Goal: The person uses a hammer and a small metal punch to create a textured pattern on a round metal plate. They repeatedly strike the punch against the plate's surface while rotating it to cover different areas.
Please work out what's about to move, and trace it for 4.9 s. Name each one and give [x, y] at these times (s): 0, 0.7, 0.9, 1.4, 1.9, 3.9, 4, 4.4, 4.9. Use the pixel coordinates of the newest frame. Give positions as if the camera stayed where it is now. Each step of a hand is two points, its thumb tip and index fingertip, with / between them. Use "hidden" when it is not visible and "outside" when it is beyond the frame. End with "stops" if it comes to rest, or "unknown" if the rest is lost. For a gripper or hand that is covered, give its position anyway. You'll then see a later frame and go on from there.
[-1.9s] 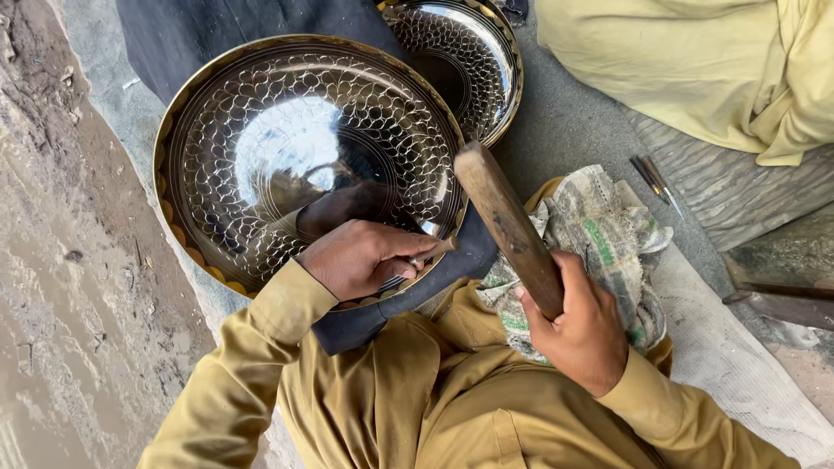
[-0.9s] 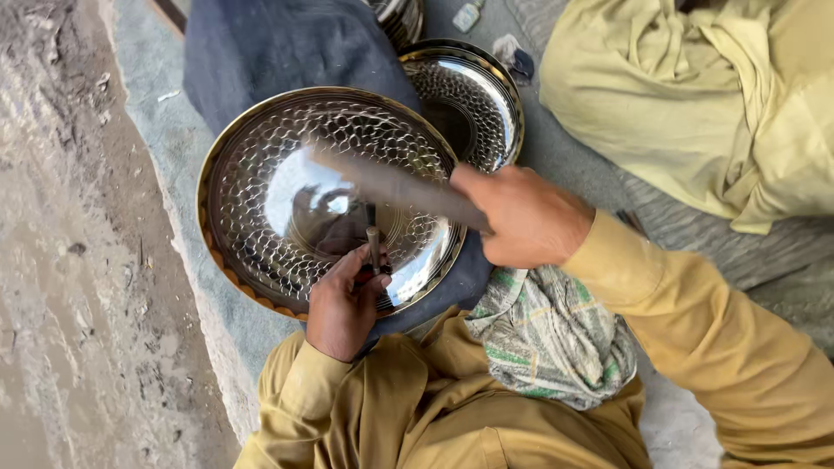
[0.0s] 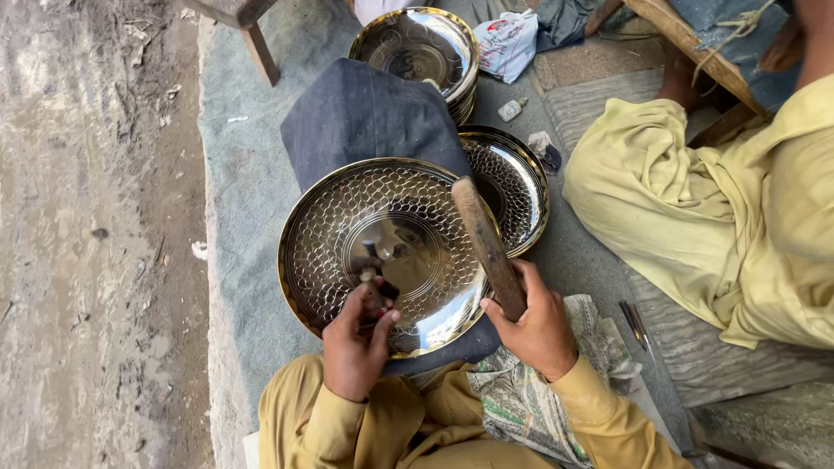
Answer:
wooden stick mallet: [490, 250] [450, 266] [412, 247] [437, 221] [452, 237] hidden hidden outside outside
small metal punch: [370, 289] [376, 305] [368, 306] [377, 289] [390, 284] [287, 434] [305, 429] [264, 415] [293, 312]
left hand: [394, 320]/[376, 287] [392, 315]/[375, 290] [391, 309]/[372, 300] [405, 303]/[385, 291] [408, 304]/[394, 281] [329, 428]/[304, 406] [337, 428]/[312, 408] [302, 404]/[276, 398] [313, 337]/[288, 304]
right hand: [485, 303]/[503, 267] [482, 277]/[457, 257] [437, 264]/[424, 244] [469, 229]/[448, 201] [515, 264]/[491, 236] unknown

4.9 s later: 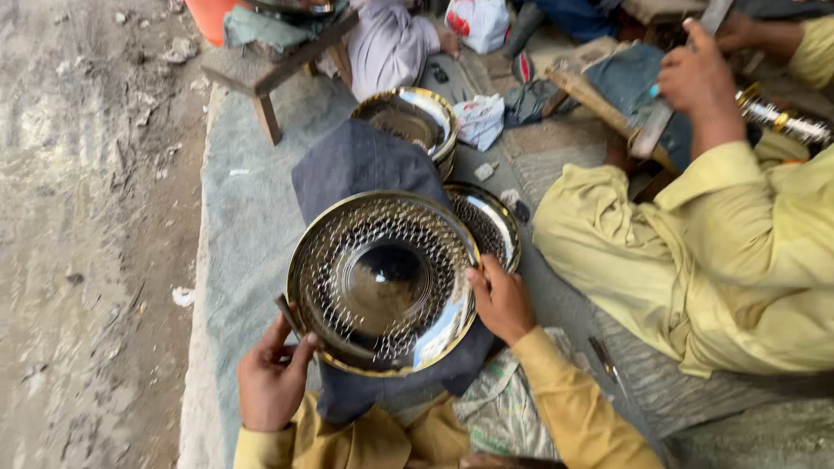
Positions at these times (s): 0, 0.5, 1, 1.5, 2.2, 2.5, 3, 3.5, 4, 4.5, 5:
wooden stick mallet: [502, 462] [511, 457] [517, 454] [479, 278] [494, 286] [491, 259] [488, 229] [470, 236] [496, 235] [496, 262] [476, 261]
small metal punch: [293, 319] [291, 356] [376, 321] [379, 311] [396, 314] [406, 309] [398, 304] [386, 307] [390, 313] [418, 301] [354, 298]
left hand: [311, 345]/[289, 313] [311, 365]/[285, 342] [391, 346]/[370, 317] [403, 330]/[377, 308] [408, 337]/[400, 306] [410, 334]/[403, 301] [408, 330]/[395, 299] [408, 322]/[389, 310] [414, 323]/[394, 307] [422, 326]/[418, 298] [372, 319]/[354, 294]
right hand: [469, 275]/[477, 276] [467, 265]/[469, 257] [535, 367]/[552, 361] [513, 329]/[510, 287] [510, 339]/[517, 305] [520, 318]/[512, 282] [501, 277]/[493, 246] [474, 268]/[456, 247] [483, 259]/[466, 244] [532, 315]/[512, 284] [468, 312]/[484, 288]

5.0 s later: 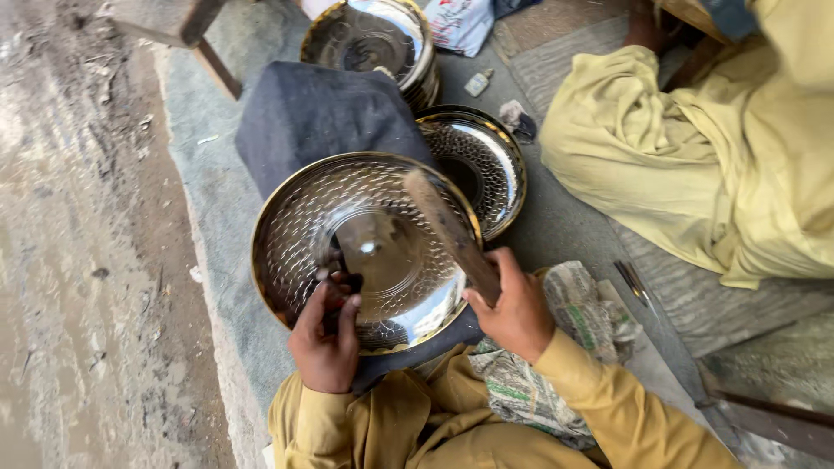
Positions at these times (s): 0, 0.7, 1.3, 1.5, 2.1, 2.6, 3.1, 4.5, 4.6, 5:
large round patterned metal plate: [366, 253] [363, 236] stops
wooden stick mallet: [455, 240] [412, 235] [400, 218] [406, 223] [394, 216] [381, 214] [479, 241] [482, 233] [492, 271] [538, 319]
small metal punch: [334, 287] [356, 293] [353, 302] [365, 289] [354, 300] [352, 301] [385, 282] [417, 267] [423, 277] [446, 307]
left hand: [358, 305]/[333, 282] [382, 310]/[355, 285] [384, 307]/[357, 294] [388, 307]/[370, 286] [384, 301]/[362, 300] [385, 302]/[362, 303] [402, 295]/[391, 266] [421, 293]/[416, 259] [424, 298]/[426, 262] [429, 318]/[454, 296]
right hand: [461, 286]/[478, 254] [448, 243]/[421, 224] [421, 234]/[414, 222] [459, 245]/[436, 229] [405, 235]/[399, 218] [380, 258]/[376, 231] [507, 247]/[486, 229] [542, 277]/[522, 246] [543, 301]/[531, 266] [527, 356]/[537, 334]

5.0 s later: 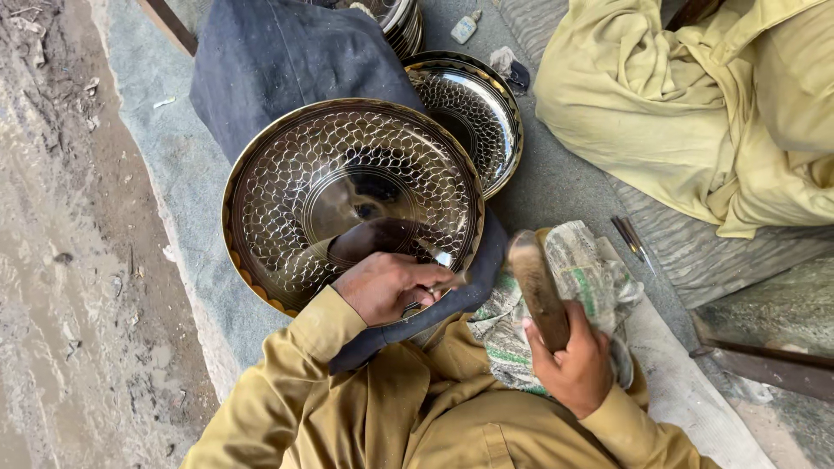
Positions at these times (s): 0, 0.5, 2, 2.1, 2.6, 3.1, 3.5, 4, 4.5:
wooden stick mallet: [541, 297] [537, 292] [467, 179] [452, 179] [486, 223] [517, 276] [505, 283] [497, 260] [482, 187]
small metal punch: [447, 284] [458, 292] [388, 250] [386, 253] [416, 243] [451, 270] [464, 279] [418, 258] [398, 247]
left hand: [428, 296]/[455, 273] [429, 302]/[462, 282] [406, 270]/[388, 239] [407, 269]/[386, 239] [420, 269]/[412, 234] [441, 289]/[467, 258] [439, 290]/[470, 269] [410, 274]/[414, 243] [410, 265]/[399, 233]
right hand: [529, 334]/[540, 311] [530, 325]/[553, 299] [529, 210]/[511, 172] [525, 208]/[508, 175] [557, 268]/[543, 236] [528, 327]/[543, 304] [530, 325]/[543, 296] [548, 296]/[549, 261] [554, 231]/[540, 199]

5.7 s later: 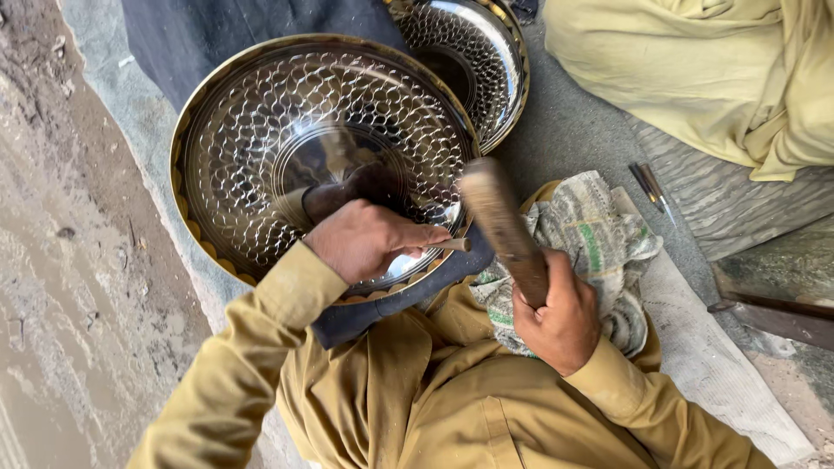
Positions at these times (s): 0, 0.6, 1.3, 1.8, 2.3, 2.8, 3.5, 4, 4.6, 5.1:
wooden stick mallet: [506, 237] [460, 199] [473, 171] [458, 180] [497, 225] [509, 224] [430, 194] [489, 162] [453, 192] [449, 201]
small metal punch: [447, 244] [369, 225] [337, 230] [343, 239] [382, 233] [428, 232] [350, 226] [338, 243] [347, 222] [348, 235]
left hand: [408, 255]/[449, 234] [384, 242]/[369, 213] [370, 239]/[347, 223] [377, 237]/[358, 227] [400, 235]/[394, 211] [405, 246]/[432, 219] [372, 236]/[359, 230] [368, 233]/[343, 226] [368, 231]/[350, 205] [367, 232]/[359, 219]
right hand: [516, 289]/[528, 256] [536, 227]/[516, 188] [530, 187]/[500, 150] [492, 177]/[470, 154] [557, 257]/[552, 217] [518, 279]/[530, 249] [516, 218]/[488, 179] [464, 161]/[434, 136] [516, 214]/[489, 164] [515, 213]/[491, 180]

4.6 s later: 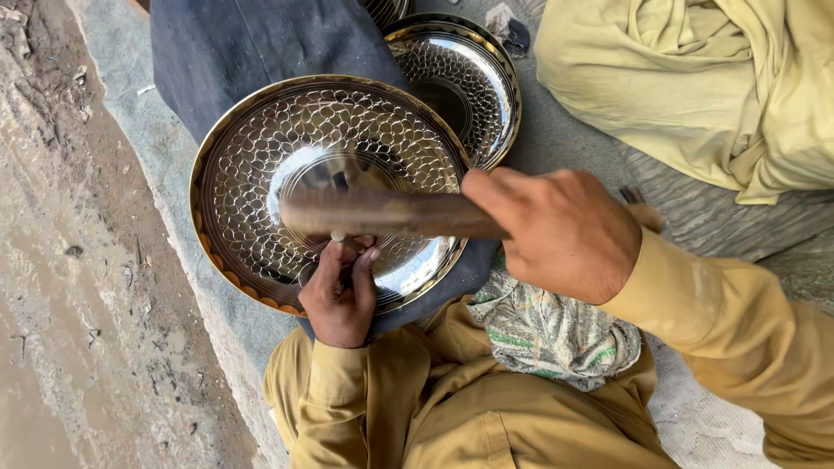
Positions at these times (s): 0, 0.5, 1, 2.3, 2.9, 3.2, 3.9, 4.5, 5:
wooden stick mallet: [450, 215] [446, 224] [430, 123] [472, 212] [475, 193] [481, 180] [473, 198] [490, 171] [508, 233]
small metal punch: [349, 242] [350, 255] [359, 218] [376, 236] [380, 233] [343, 231] [374, 239] [387, 234] [427, 250]
left hand: [369, 251]/[352, 226] [368, 252]/[361, 239] [382, 246]/[365, 204] [388, 244]/[379, 218] [395, 246]/[383, 219] [379, 249]/[358, 224] [396, 250]/[380, 229] [404, 259]/[391, 223] [419, 267]/[433, 236]
right hand: [510, 235]/[482, 190] [509, 235]/[485, 204] [460, 201]/[474, 154] [536, 233]/[509, 192] [550, 247]/[527, 201] [511, 237]/[523, 189] [544, 201]/[512, 183] [560, 219]/[547, 185] [553, 288]/[549, 259]

